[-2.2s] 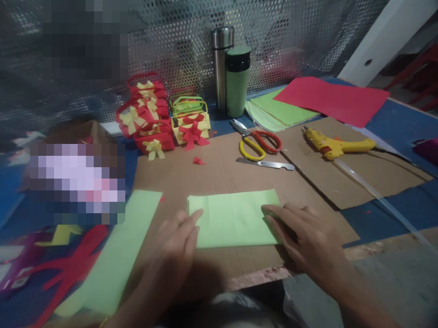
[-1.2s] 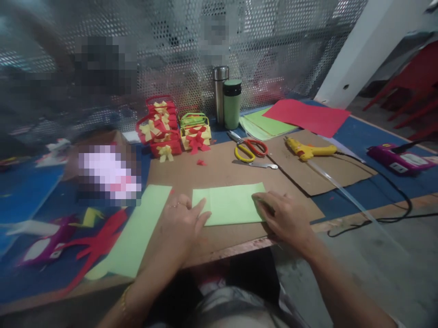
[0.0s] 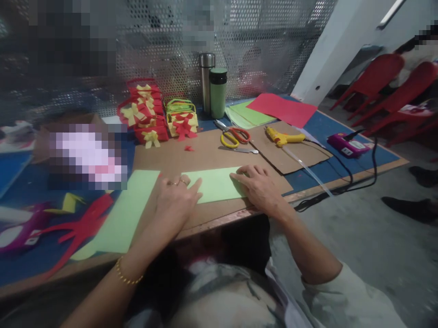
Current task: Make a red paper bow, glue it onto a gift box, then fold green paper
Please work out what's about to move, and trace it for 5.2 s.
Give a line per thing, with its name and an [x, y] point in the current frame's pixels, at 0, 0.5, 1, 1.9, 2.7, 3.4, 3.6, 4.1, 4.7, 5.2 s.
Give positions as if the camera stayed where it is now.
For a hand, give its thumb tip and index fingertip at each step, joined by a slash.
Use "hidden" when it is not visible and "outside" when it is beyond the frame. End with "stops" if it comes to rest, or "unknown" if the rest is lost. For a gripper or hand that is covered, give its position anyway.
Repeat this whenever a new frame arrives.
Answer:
folded light green paper sheet: [214, 185] [213, 186] [212, 185] [197, 191] stops
left hand: [198, 192]/[200, 184] [182, 195]/[191, 178] [178, 201]/[198, 187] [170, 206]/[184, 196] [182, 201]/[203, 196] stops
right hand: [243, 182]/[230, 179] [243, 183]/[230, 178] [242, 183]/[229, 179] [226, 187]/[218, 185] [228, 185]/[223, 189] [219, 213]/[209, 203] [211, 219]/[209, 209] [229, 209]/[224, 208] [245, 201]/[242, 205] [222, 203]/[219, 205]

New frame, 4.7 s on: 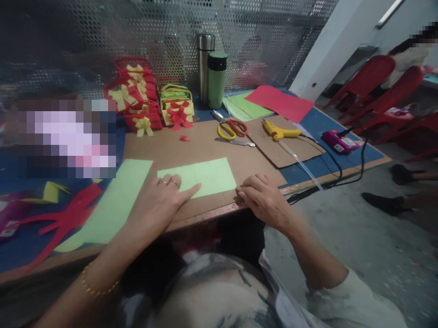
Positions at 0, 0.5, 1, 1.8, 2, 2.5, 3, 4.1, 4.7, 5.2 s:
left hand: [174, 195]/[196, 187] [176, 194]/[198, 187] [190, 189]/[186, 192] [201, 195]/[197, 201] [196, 196]/[193, 202] [190, 199]/[188, 205] [180, 202]/[179, 210] [166, 204]/[164, 213] [156, 206]/[154, 216] [152, 209]/[155, 217]
right hand: [240, 193]/[237, 197] [217, 195]/[214, 197] [220, 197]/[213, 196] stops

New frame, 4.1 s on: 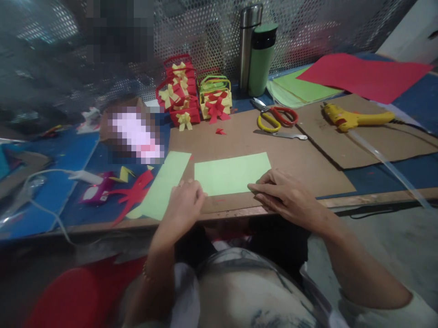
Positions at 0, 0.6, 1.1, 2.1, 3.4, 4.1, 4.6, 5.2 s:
left hand: [201, 192]/[199, 200] [193, 193]/[191, 202] [189, 195]/[191, 203] [244, 213]/[240, 191] [244, 215]/[242, 190] [241, 211]/[241, 189] [242, 212]/[241, 191] [240, 187]/[235, 192]
right hand: [258, 196]/[247, 192] [258, 196]/[246, 191] [258, 196]/[247, 192] [247, 201]/[248, 192] [247, 189]/[259, 195] [272, 189]/[285, 196] [257, 186]/[269, 192] [253, 191]/[265, 196]

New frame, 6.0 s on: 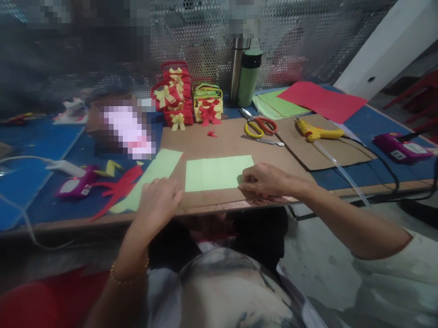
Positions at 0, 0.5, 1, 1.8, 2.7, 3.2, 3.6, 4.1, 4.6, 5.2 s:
left hand: [177, 190]/[177, 198] [200, 189]/[201, 191] [219, 184]/[220, 187] [220, 186]/[220, 191] [222, 182]/[216, 188] [221, 182]/[216, 189] [221, 184]/[215, 186] [221, 185]/[215, 186] [221, 184]/[217, 183] [220, 184]/[216, 189]
right hand: [241, 187]/[251, 191] [253, 188]/[250, 192] [250, 186]/[252, 190] [248, 186]/[249, 192] [249, 182]/[251, 184] [250, 182]/[251, 184] [252, 183]/[252, 182] [260, 182]/[257, 182] [253, 185]/[239, 176] [245, 196]/[243, 199]

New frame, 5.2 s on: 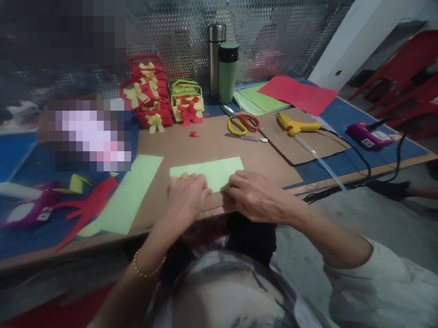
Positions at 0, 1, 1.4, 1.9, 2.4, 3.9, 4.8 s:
left hand: [206, 189]/[203, 194] [187, 193]/[182, 199] [183, 193]/[181, 199] [180, 193]/[179, 199] [173, 194]/[174, 201] [174, 194]/[175, 202] [177, 210]/[187, 200]
right hand: [233, 199]/[232, 202] [230, 198]/[222, 201] [230, 200]/[217, 199] [228, 202]/[215, 198] stops

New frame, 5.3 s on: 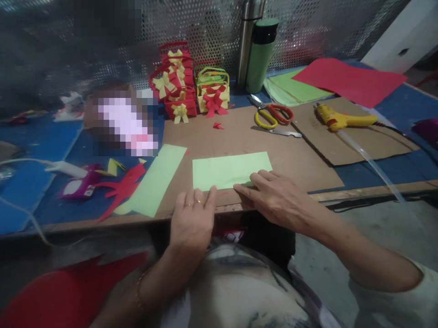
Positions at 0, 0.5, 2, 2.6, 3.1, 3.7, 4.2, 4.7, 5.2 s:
left hand: [203, 206]/[214, 188] [205, 201]/[225, 186] [208, 198]/[232, 182] [207, 198]/[231, 183] [207, 198]/[231, 182] [210, 200]/[233, 183] [198, 205]/[205, 189] [200, 204]/[210, 189] [206, 204]/[216, 189]
right hand: [251, 197]/[237, 190] [251, 196]/[238, 192] [270, 190]/[261, 190] [269, 194]/[261, 185] [277, 189]/[275, 194] [259, 192]/[254, 195] [240, 207]/[241, 197] stops

